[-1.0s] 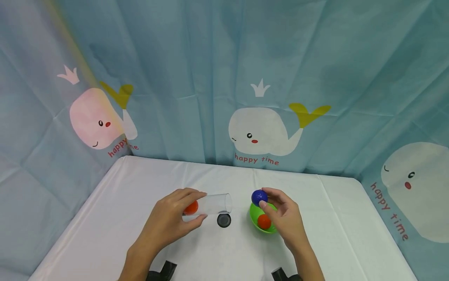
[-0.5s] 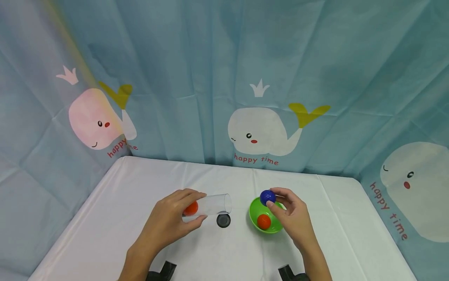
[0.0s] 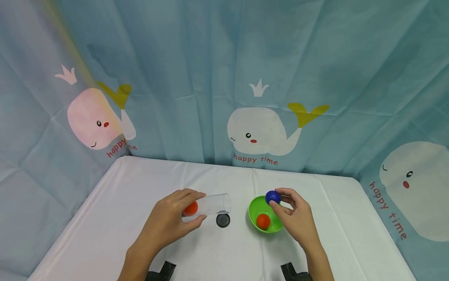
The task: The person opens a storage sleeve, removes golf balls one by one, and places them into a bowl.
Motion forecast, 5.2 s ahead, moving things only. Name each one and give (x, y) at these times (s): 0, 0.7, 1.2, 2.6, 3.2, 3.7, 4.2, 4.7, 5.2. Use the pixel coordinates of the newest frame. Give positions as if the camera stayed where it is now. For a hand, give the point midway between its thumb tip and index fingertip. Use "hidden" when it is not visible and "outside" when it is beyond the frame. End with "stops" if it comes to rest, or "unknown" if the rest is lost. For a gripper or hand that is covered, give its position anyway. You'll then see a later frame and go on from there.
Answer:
blue golf ball: (273, 198) (273, 200) (258, 214) stops
right hand: (268, 199) (267, 203) (267, 203) (263, 202) (259, 202) (253, 204) (246, 207) (238, 211) (232, 209)

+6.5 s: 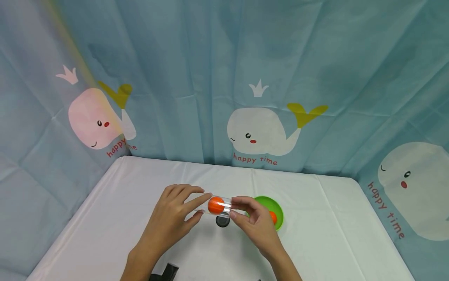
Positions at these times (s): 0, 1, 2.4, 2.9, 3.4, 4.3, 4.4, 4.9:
orange golf ball: (216, 205) (231, 206) (263, 196) (268, 197) (269, 200) (269, 202) (268, 202) (264, 208)
right hand: (226, 209) (229, 207) (262, 196) (265, 197) (265, 201) (263, 204) (264, 205) (266, 200)

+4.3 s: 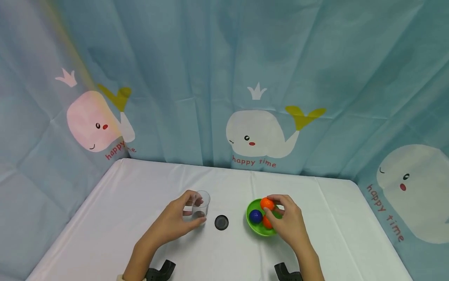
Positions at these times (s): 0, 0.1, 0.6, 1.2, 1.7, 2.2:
right hand: (262, 207) (262, 208) (264, 203) (266, 200) (264, 200) (270, 199)

